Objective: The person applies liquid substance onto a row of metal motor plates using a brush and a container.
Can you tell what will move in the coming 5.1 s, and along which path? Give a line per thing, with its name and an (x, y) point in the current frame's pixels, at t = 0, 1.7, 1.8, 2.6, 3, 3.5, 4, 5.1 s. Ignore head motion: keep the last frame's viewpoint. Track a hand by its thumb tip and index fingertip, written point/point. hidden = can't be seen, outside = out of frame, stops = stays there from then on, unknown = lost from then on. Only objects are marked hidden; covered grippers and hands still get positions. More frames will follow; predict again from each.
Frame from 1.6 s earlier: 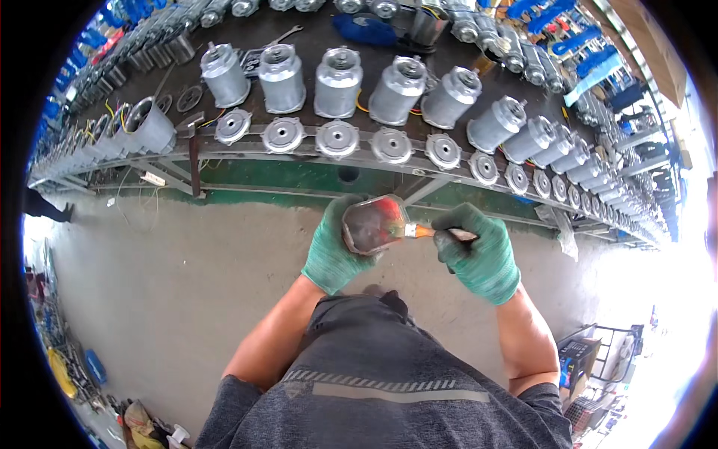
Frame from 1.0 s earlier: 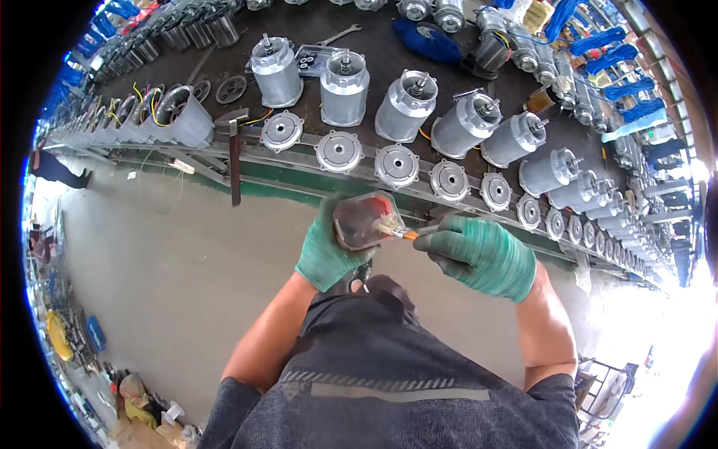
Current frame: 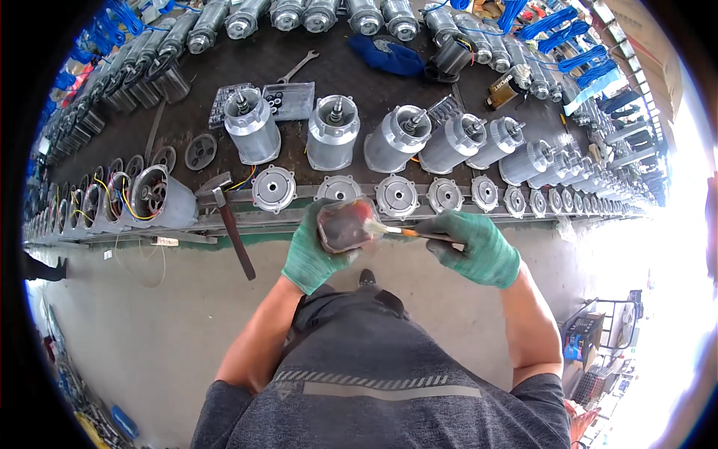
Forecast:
square plastic container with red rim: (348, 226) (220, 256) (220, 256) (236, 251) (256, 250) (286, 248) (328, 244) (426, 195)
small wooden-handled brush: (411, 232) (287, 180) (287, 179) (353, 193) (409, 184) (424, 189) (458, 193) (534, 201)
left hand: (360, 254)/(333, 204) (238, 271)/(206, 243) (238, 271)/(206, 243) (255, 270)/(221, 238) (274, 270)/(245, 232) (303, 269)/(273, 230) (343, 264)/(319, 222) (431, 219)/(425, 173)
right hand: (439, 248)/(424, 228) (288, 177)/(289, 176) (287, 178)/(288, 176) (353, 196)/(353, 195) (409, 181)/(409, 180) (424, 191)/(421, 186) (456, 193)/(455, 192) (537, 200)/(534, 199)

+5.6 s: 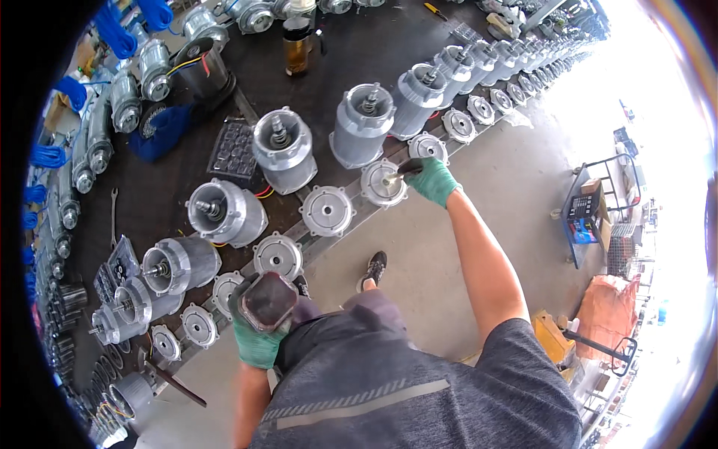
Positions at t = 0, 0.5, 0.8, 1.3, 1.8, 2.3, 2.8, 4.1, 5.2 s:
square plastic container with red rim: (268, 301) (349, 273) (365, 256) (400, 186) (427, 152) (486, 140) (500, 123) (535, 96) (542, 105)
small wooden-handled brush: (405, 173) (439, 146) (455, 127) (470, 123) (501, 105) (493, 101) (508, 99) (520, 94) (534, 83)
left hand: (295, 315)/(251, 281) (375, 287)/(325, 256) (395, 272)/(340, 238) (420, 202)/(390, 166) (447, 173)/(416, 134) (504, 159)/(477, 127) (511, 140)/(493, 107) (542, 111)/(535, 88) (546, 116)/(539, 94)
right hand: (406, 173)/(404, 169) (437, 145)/(434, 145) (456, 129)/(453, 128) (472, 118)/(469, 121) (504, 105)/(500, 105) (498, 102)/(492, 99) (509, 97)/(505, 98) (521, 96)/(519, 93) (537, 82)/(536, 82)

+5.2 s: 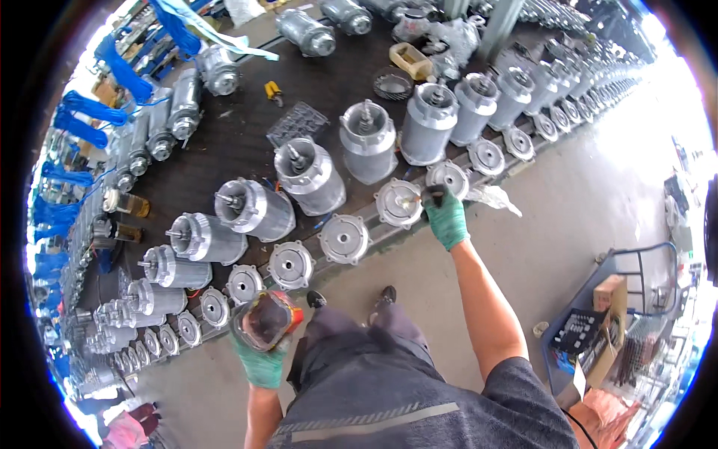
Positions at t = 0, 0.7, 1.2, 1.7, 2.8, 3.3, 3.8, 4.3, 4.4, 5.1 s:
square plastic container with red rim: (269, 320) (300, 280) (325, 249) (377, 260) (445, 188) (527, 189) (541, 175) (557, 148) (561, 151) (598, 155)
small wooden-handled brush: (422, 199) (447, 197) (488, 180) (468, 182) (540, 139) (536, 139) (550, 132) (569, 111) (571, 109) (566, 119)
left hand: (295, 333)/(252, 305) (319, 302)/(284, 259) (347, 276)/(307, 237) (403, 279)/(365, 243) (467, 220)/(448, 173) (540, 206)/(516, 175) (557, 185)/(534, 163) (573, 157)/(549, 143) (572, 156)/(550, 143) (607, 156)/(590, 157)
right hand: (429, 197)/(431, 194) (453, 196)/(451, 189) (494, 176)/(491, 176) (470, 186)/(464, 178) (542, 137)/(540, 138) (540, 139)/(537, 136) (554, 130)/(550, 129) (572, 110)/(569, 110) (573, 107)/(571, 107) (570, 121)/(566, 121)

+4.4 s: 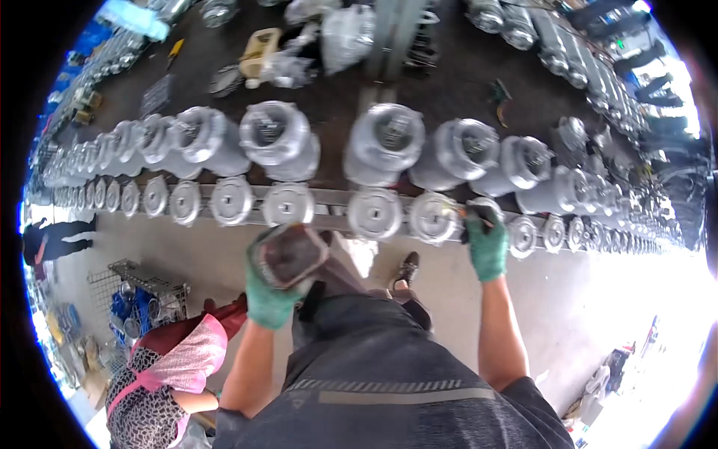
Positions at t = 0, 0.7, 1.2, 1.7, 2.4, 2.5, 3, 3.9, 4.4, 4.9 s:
square plastic container with red rim: (289, 256) (371, 315) (306, 304) (381, 339) (442, 376) (444, 383) (455, 390) (549, 379) (569, 367) (573, 359)
small wooden-handled brush: (462, 213) (451, 221) (480, 208) (484, 227) (523, 249) (522, 254) (563, 248) (579, 257) (620, 266) (606, 268)
left hand: (316, 277)/(280, 234) (400, 328)/(342, 304) (338, 313)/(286, 288) (404, 341)/(355, 335) (460, 373)/(422, 377) (465, 378)/(424, 381) (470, 390)/(438, 392) (560, 371)/(536, 386) (576, 362)/(563, 372) (575, 359)/(569, 362)
right hand: (470, 214)/(469, 210) (458, 228)/(450, 224) (487, 212)/(485, 205) (487, 231)/(485, 223) (524, 248)/(523, 243) (522, 253)/(520, 247) (567, 245)/(565, 243) (581, 255)/(578, 250) (625, 266)/(622, 262) (608, 269)/(606, 266)

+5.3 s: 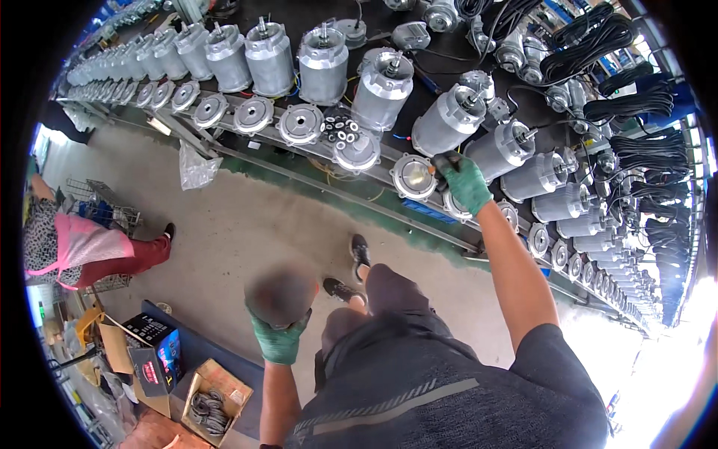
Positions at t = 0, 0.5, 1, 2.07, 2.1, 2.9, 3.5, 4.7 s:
square plastic container with red rim: (282, 296) (275, 297) (265, 299) (256, 325) (255, 321) (257, 305) (278, 307) (386, 306)
small wooden-handled brush: (434, 168) (374, 183) (347, 180) (310, 160) (313, 157) (362, 140) (472, 171) (522, 220)
clear plastic tray of ring seals: (342, 131) (346, 135) (342, 133) (289, 123) (293, 121) (298, 113) stops
left hand: (307, 308)/(263, 281) (298, 306)/(256, 280) (293, 306)/(242, 289) (284, 316)/(237, 307) (283, 316)/(235, 307) (287, 312)/(237, 305) (308, 314)/(256, 298) (407, 311)/(372, 287)
right hand: (435, 163)/(431, 166) (363, 148)/(370, 163) (353, 152)/(349, 149) (322, 131)/(322, 136) (324, 132)/(323, 138) (359, 138)/(359, 134) (476, 157)/(476, 160) (523, 217)/(522, 215)

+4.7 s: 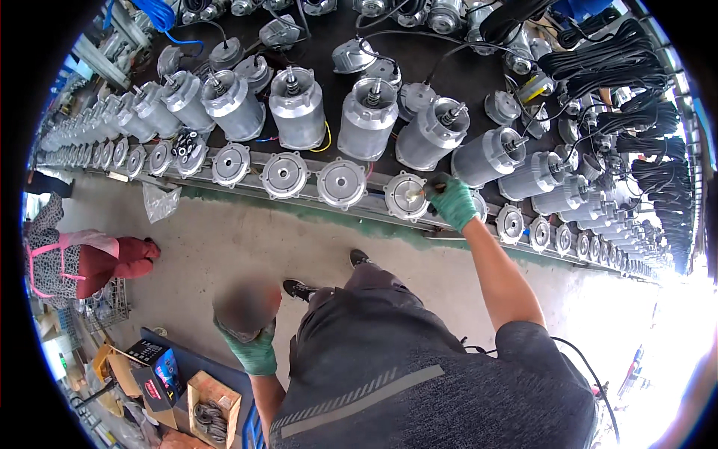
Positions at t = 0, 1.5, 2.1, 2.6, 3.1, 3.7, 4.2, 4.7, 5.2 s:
square plastic container with red rim: (247, 310) (337, 338) (392, 368) (457, 348) (495, 324) (501, 309) (532, 323) (543, 342) (567, 337)
small wooden-handled brush: (426, 191) (529, 216) (526, 220) (544, 231) (577, 234) (563, 243) (590, 244) (598, 244) (594, 247)
left hand: (274, 313)/(229, 293) (360, 342)/(322, 331) (407, 358)/(388, 353) (466, 335)/(457, 328) (501, 319)/(495, 310) (502, 304)/(499, 299) (534, 322)/(531, 315) (544, 334)/(545, 329) (569, 333)/(565, 328)
right hand: (425, 187)/(426, 185) (527, 207)/(524, 203) (532, 221)/(528, 213) (546, 232)/(542, 228) (578, 232)/(575, 229) (562, 247)/(559, 242) (593, 241)/(591, 239) (601, 247)/(598, 242) (595, 247)/(593, 244)

